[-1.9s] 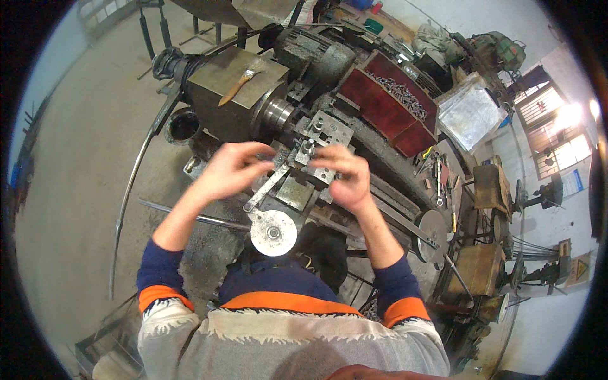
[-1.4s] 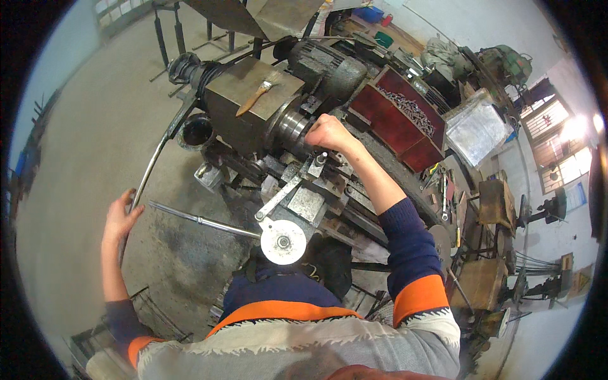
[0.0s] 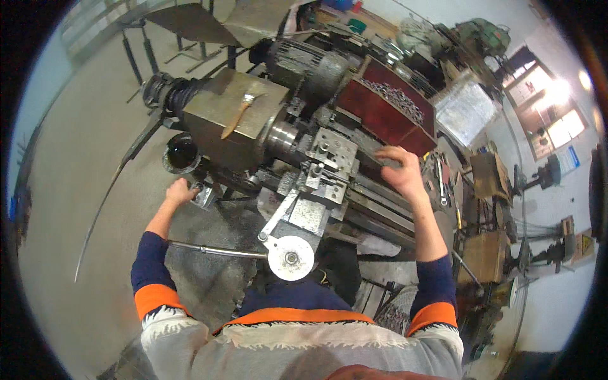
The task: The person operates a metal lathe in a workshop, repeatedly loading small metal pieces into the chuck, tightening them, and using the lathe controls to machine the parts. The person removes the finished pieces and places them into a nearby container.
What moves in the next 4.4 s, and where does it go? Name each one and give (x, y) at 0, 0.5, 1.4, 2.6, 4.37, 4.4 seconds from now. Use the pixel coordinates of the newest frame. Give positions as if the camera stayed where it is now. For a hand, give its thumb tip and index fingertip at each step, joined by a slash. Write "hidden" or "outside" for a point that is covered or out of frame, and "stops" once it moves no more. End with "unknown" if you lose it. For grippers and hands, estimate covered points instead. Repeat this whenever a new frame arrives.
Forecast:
chrome cross-slide lever on a bright disc: (214, 251) (214, 251) (205, 256) (205, 247) (226, 212) (227, 212)
steel carriage lever on a dark disc: (466, 269) (466, 269) (447, 282) (439, 287) (446, 289) (448, 287)
left hand: (196, 194)/(186, 187) (178, 193)/(180, 183) (150, 231)/(147, 230) (147, 213)/(143, 208) (185, 167)/(187, 170) (186, 167)/(188, 169)
right hand: (387, 171)/(379, 155) (449, 241)/(449, 234) (441, 288)/(447, 286) (433, 302)/(435, 304) (445, 294)/(447, 298) (449, 293)/(450, 296)

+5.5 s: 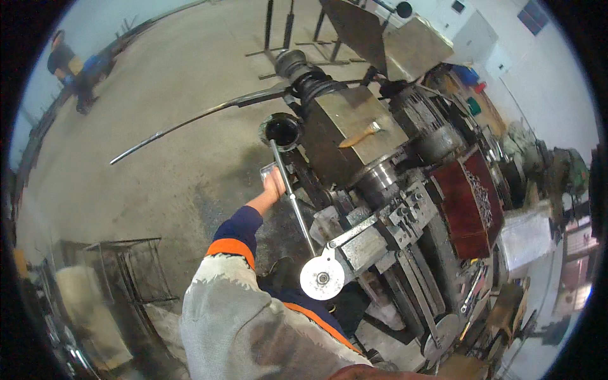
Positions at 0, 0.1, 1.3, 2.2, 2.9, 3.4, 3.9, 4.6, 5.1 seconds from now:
long curved steel clamping lever: (185, 123) (185, 123) (215, 110) (231, 146) (235, 140) stops
left hand: (277, 172)/(273, 173) (277, 174)/(274, 174) (175, 120)/(172, 129) (226, 173)/(221, 163) (386, 284)/(400, 278) (388, 289)/(400, 284) (391, 289)/(400, 284) stops
right hand: (413, 372)/(412, 379) (416, 374)/(417, 379) (384, 188)/(387, 183) (389, 235)/(390, 211) (386, 310)/(385, 286) (393, 320)/(389, 290) (388, 307)/(388, 290) (396, 313)/(392, 287) (392, 309)/(391, 288)

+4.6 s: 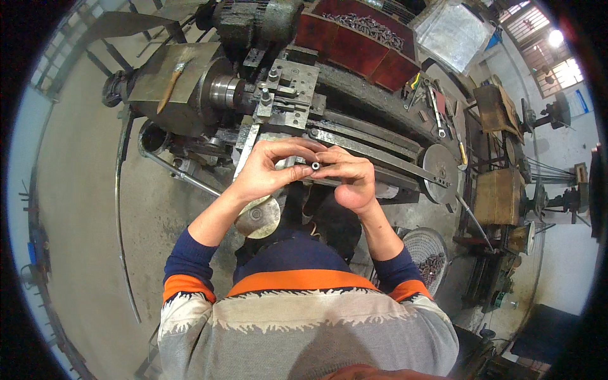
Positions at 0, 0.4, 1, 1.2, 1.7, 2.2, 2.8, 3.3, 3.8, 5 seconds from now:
small hollow metal piece: hidden hidden hidden hidden hidden hidden hidden (434, 244) (292, 170) hidden
left hand: (310, 174)/(317, 163) (315, 173)/(321, 162) (303, 162)/(303, 158) (249, 156)/(248, 155) (214, 163)/(212, 158) (201, 164)/(206, 148) (200, 162)/(197, 153) (212, 170)/(215, 159) (299, 171)/(284, 173) (108, 206)/(99, 199)
right hand: (334, 199)/(316, 174) (329, 197)/(318, 175) (323, 197)/(316, 181) (354, 155)/(352, 140) (368, 89)/(369, 67) (443, 248)/(447, 244) (424, 260)/(428, 257) (426, 249)/(429, 242) (310, 209)/(293, 181) (261, 103)/(259, 99)

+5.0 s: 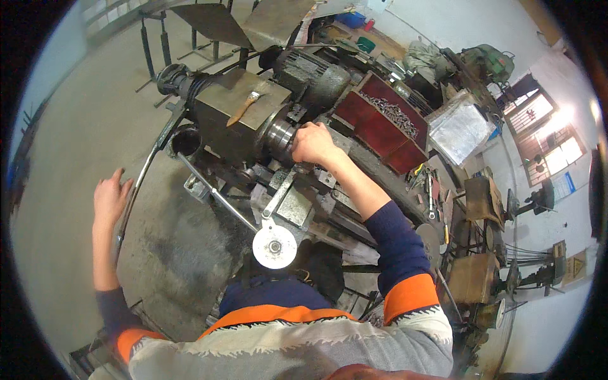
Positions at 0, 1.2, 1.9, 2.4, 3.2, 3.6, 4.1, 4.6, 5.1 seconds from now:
long curved steel clamping lever: (141, 179) (114, 152) (121, 152) stops
chrome cross-slide lever on a bright disc: (217, 194) (217, 194) (217, 194) (217, 194) (218, 197) (219, 197) (220, 197) (213, 193) (199, 231)
steel carriage lever on a dark disc: (449, 296) (449, 296) (449, 296) (446, 291) (425, 306) (422, 307) (421, 307) (433, 302) (432, 304)
left hand: (128, 180)/(122, 169) (92, 175)/(93, 170) (188, 182)/(189, 178) (173, 171)/(169, 169) (189, 150)/(188, 155) (188, 152)/(186, 155) (189, 151)/(188, 154) (179, 149)/(179, 153) (142, 212)/(139, 208)
right hand: (301, 155)/(300, 150) (304, 151)/(311, 148) (401, 227)/(399, 214) (438, 291)/(445, 280) (419, 323)/(423, 324) (418, 322)/(419, 326) (416, 322)/(417, 326) (431, 310)/(434, 312) (430, 311)/(432, 315)

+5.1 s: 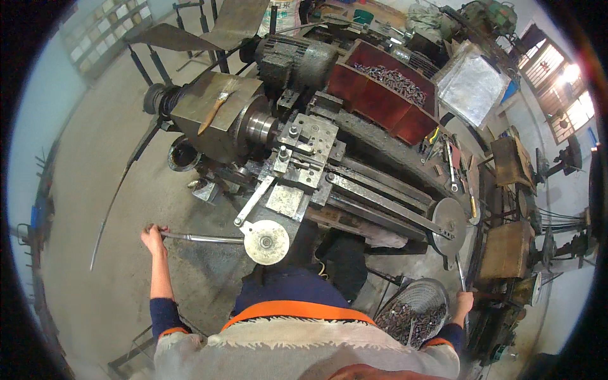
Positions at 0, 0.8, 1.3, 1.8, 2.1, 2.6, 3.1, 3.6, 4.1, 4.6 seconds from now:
long curved steel clamping lever: (122, 180) (122, 180) (122, 180) (122, 180) (122, 180) (122, 180) (122, 180) (135, 190) (142, 190) (134, 202)
steel carriage lever on a dark disc: (463, 285) (451, 288) (464, 280) (474, 271) (477, 277) stops
small hollow metal piece: (279, 132) (279, 132) (279, 132) (279, 132) (279, 132) (279, 132) (279, 132) (277, 130) (275, 128) (274, 163)
left hand: (155, 227)/(153, 223) (156, 222)/(150, 215) (153, 227)/(151, 224) (150, 239)/(147, 239) (186, 195)/(180, 186) (209, 188)/(205, 189) (167, 171)/(164, 165) (125, 214)/(127, 224) (161, 191)/(158, 192) (271, 160)/(278, 168)
right hand: (461, 292)/(464, 297) (447, 308)/(448, 311) (464, 287)/(468, 290) (469, 277)/(482, 273) (449, 280)/(460, 276) (445, 281)/(448, 278) (346, 145)/(341, 127) (279, 132)/(282, 128) (284, 131)/(275, 124) (291, 182)/(274, 169)

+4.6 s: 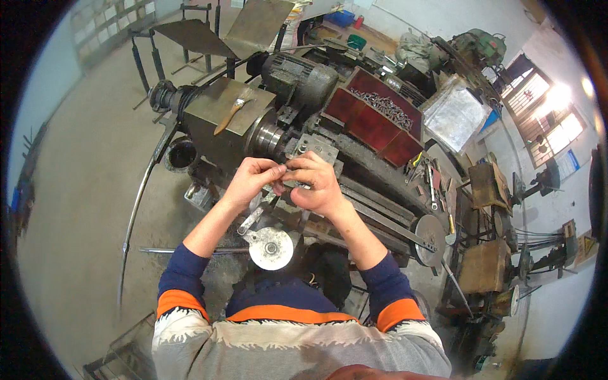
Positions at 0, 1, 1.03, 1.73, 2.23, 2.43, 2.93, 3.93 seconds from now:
long curved steel clamping lever: (140, 193) (139, 195) (139, 196) (110, 169) (120, 170) stops
chrome cross-slide lever on a bright disc: (214, 250) (214, 250) (214, 250) (214, 250) (214, 250) (214, 250) (214, 250) (198, 242)
steel carriage lever on a dark disc: (457, 287) (457, 287) (457, 287) (457, 287) (457, 287) (457, 287) (454, 286) (436, 297)
small hollow metal piece: (285, 171) hidden hidden (286, 149) (284, 144) (284, 144) (284, 144) hidden
left hand: (284, 168)/(287, 176) (141, 228)/(135, 228) (141, 227)/(134, 228) (97, 189)/(97, 188) (188, 196)/(182, 190) (189, 196)/(189, 190) (149, 226)/(145, 220) (141, 224)/(139, 222)
right hand: (298, 191)/(286, 176) (287, 151)/(289, 146) (286, 151)/(288, 146) (291, 150)/(291, 148) (354, 169)/(348, 158) (405, 214)/(401, 204) (445, 286)/(452, 275) (431, 308)/(435, 309)

